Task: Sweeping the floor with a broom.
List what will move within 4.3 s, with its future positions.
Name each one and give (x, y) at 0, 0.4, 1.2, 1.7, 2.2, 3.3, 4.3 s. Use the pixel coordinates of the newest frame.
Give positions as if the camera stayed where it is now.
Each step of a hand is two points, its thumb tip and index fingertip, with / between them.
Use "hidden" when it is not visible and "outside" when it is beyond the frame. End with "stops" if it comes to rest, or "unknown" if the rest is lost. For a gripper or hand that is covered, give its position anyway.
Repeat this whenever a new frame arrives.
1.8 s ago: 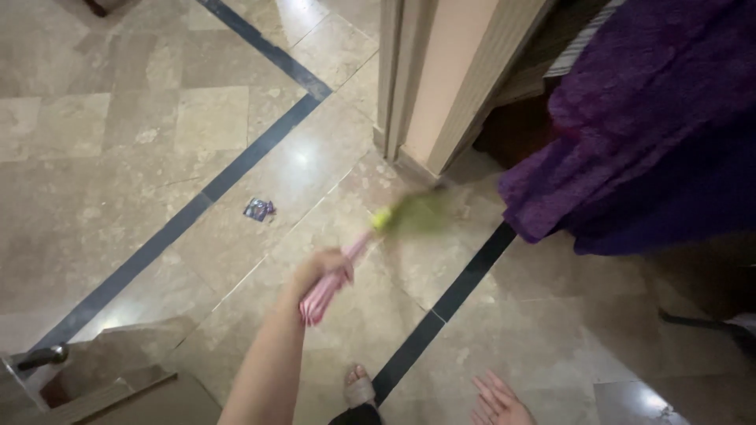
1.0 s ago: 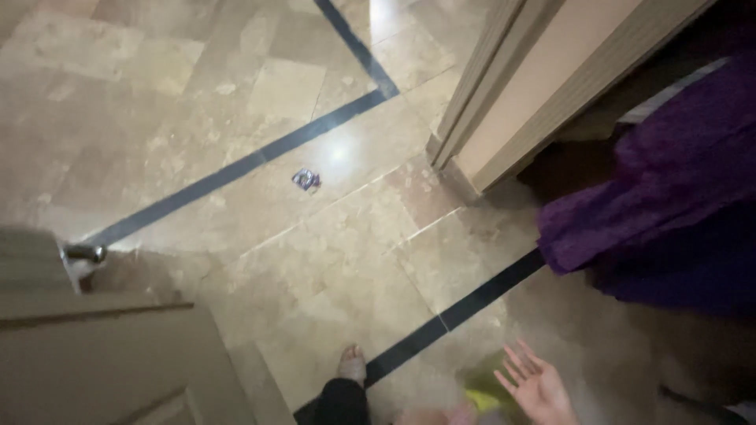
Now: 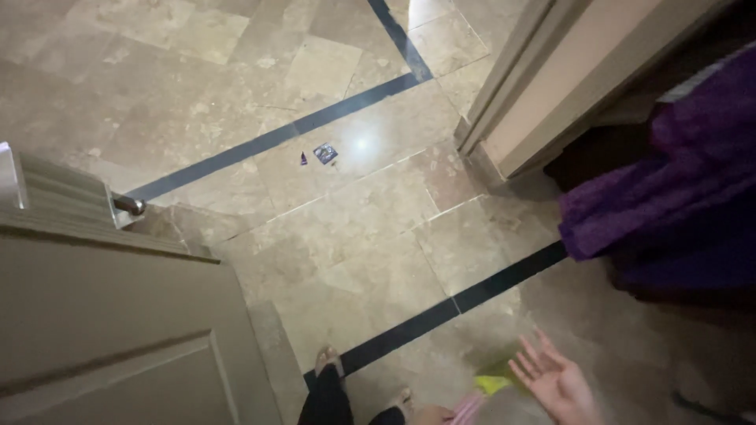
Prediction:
broom with pink striped handle: (475, 399) (317, 236) (300, 237) (287, 238) (408, 396) (345, 351) hidden
left hand: outside/(461, 418) (312, 272)/(311, 256) unknown
right hand: (545, 346)/(533, 330) (492, 359)/(483, 347) (483, 335)/(477, 318) (457, 347)/(451, 332) (486, 375)/(476, 355) (504, 386)/(491, 367) (519, 325)/(507, 303)

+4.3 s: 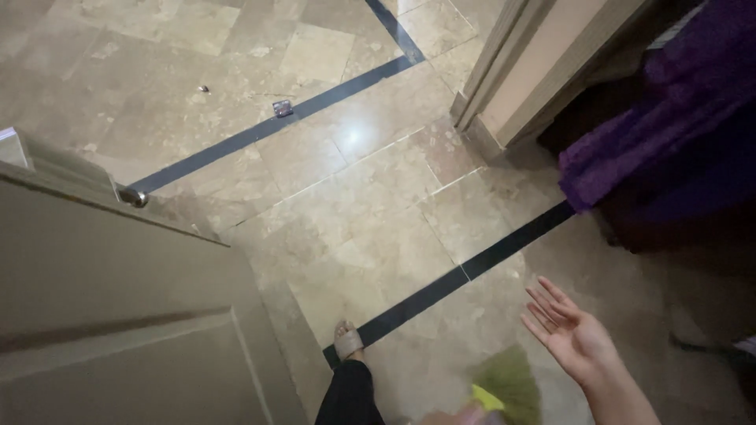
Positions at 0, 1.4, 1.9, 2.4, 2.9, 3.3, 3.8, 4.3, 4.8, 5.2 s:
broom with pink striped handle: hidden (401, 158) (503, 221) (456, 166) (389, 137) (484, 176) (552, 235) (570, 181) (509, 202) (480, 204)
right hand: (555, 299)/(539, 279) (552, 222)/(539, 213) (553, 217)/(542, 206) (553, 195)/(543, 186) (541, 188)/(526, 186) (513, 197)/(501, 200) (596, 251)/(578, 246) (678, 238)/(655, 235) (634, 229)/(612, 226) (581, 230)/(563, 224)

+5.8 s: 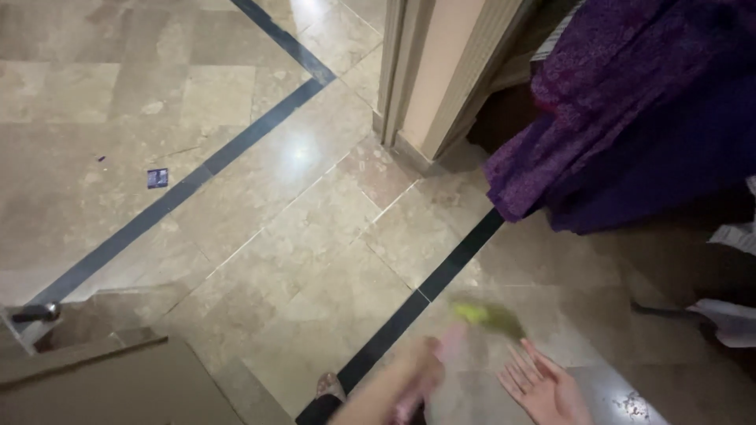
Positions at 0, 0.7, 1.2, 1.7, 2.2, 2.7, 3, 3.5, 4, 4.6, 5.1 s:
broom with pink striped handle: (452, 339) (417, 326) (317, 203) (437, 361) (328, 296) (392, 321) outside (285, 285) outside (302, 321) outside
left hand: (386, 322)/(386, 304) (384, 374)/(396, 337) (319, 244)/(314, 229) (409, 412)/(415, 377) (315, 332)/(312, 323) (351, 398)/(355, 351) outside (290, 336)/(284, 312) outside (309, 386)/(293, 340) outside
right hand: (537, 355)/(521, 342) (467, 308)/(453, 296) (486, 323)/(471, 312) (526, 306)/(501, 294) (563, 342)/(540, 328) (538, 365)/(509, 349) (553, 377)/(523, 361) (576, 414)/(544, 391) outside/(553, 416) outside outside

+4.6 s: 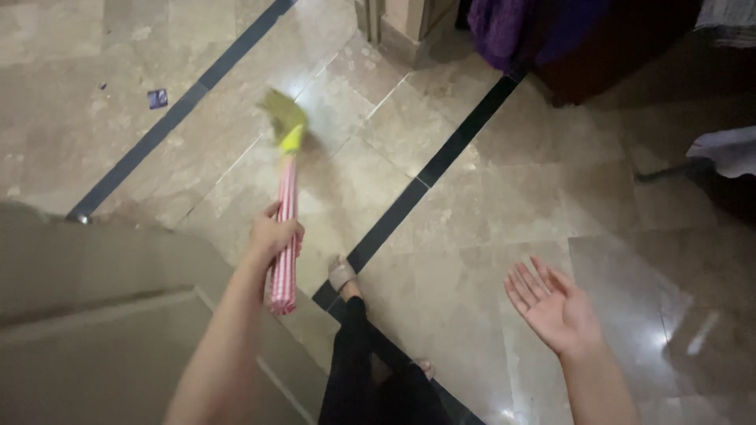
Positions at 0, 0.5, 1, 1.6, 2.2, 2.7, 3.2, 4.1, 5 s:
broom with pink striped handle: (288, 183) (452, 370) (194, 217) (193, 193) (502, 407) outside outside outside outside
beige panelled door with metal handle: (118, 331) (118, 331) (118, 331) (118, 331) (118, 331) (118, 331) (118, 331) outside outside
left hand: (299, 236)/(283, 205) (404, 405)/(403, 381) (224, 258)/(203, 243) (230, 252)/(239, 255) (556, 391)/(552, 387) outside outside outside outside
right hand: (550, 274)/(531, 262) (526, 265)/(506, 254) (413, 230)/(399, 228) (258, 84)/(247, 98) (346, 263)/(343, 278) (556, 423)/outside outside outside outside

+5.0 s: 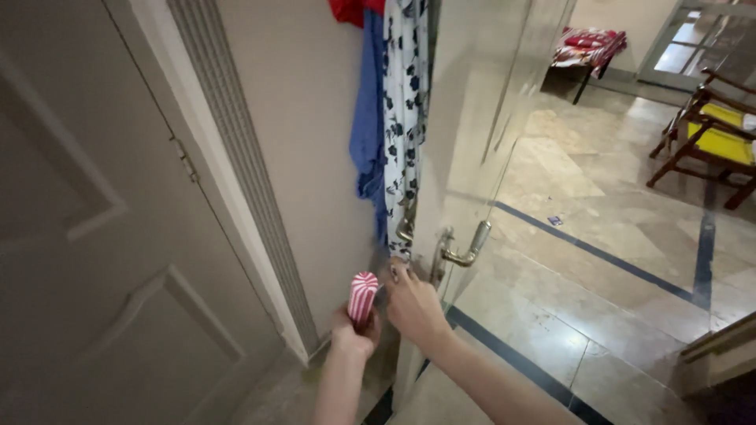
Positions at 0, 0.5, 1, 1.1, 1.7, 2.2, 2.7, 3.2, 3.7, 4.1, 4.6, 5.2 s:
broom with pink striped handle: (360, 307) (393, 309) (424, 307) (432, 304) (448, 286) (418, 343) outside (301, 419) (288, 415) (297, 410) (269, 375) (249, 397)
beige panelled door with metal handle: (478, 153) (517, 153) (559, 166) (562, 170) (593, 178) (635, 191) (344, 281) stops
left hand: (350, 299)/(358, 293) (384, 297)/(392, 291) (412, 297)/(422, 296) (422, 294)/(432, 292) (445, 271)/(454, 270) (414, 327)/(421, 326) (353, 418)/outside outside outside outside outside/(251, 402) outside
right hand: (392, 303)/(386, 276) (420, 299)/(436, 266) (473, 294)/(489, 265) (481, 294)/(497, 268) (553, 292)/(561, 261) (529, 314)/(559, 282) (449, 396)/(455, 366) (400, 423)/(405, 396) (380, 423)/(386, 401) (357, 411)/(364, 394) (353, 382)/(359, 369) (395, 402)/(398, 393)

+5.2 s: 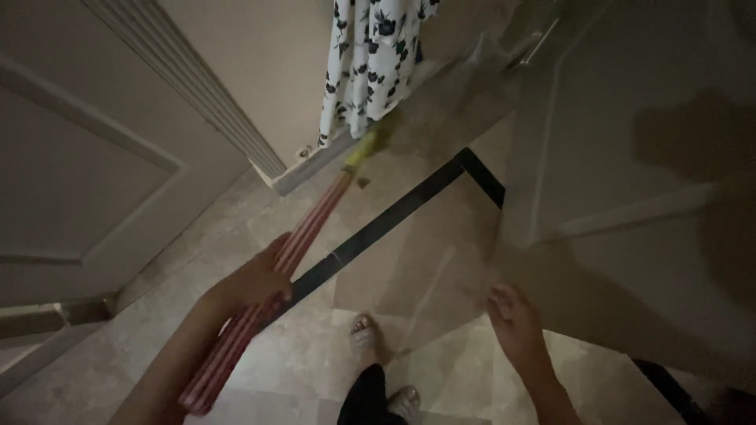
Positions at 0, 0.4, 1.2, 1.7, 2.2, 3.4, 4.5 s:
broom with pink striped handle: (321, 210) (371, 259) (402, 235) (401, 183) (448, 102) (399, 135) (311, 240)
small dark piece of debris: (363, 182) (386, 193) (422, 210) (439, 164) (439, 164) (439, 164) hidden
left hand: (289, 292)/(289, 233) (309, 281)/(298, 234) (393, 303)/(375, 250) (385, 228)/(369, 197) (455, 152)/(425, 132) (409, 181)/(382, 153) (301, 324)/(289, 291)
right hand: (487, 302)/(491, 289) (488, 308)/(491, 298) (500, 303)/(496, 292) (524, 282)/(521, 271) (572, 206)/(568, 198) (569, 178)/(558, 172) (501, 301)/(517, 290)

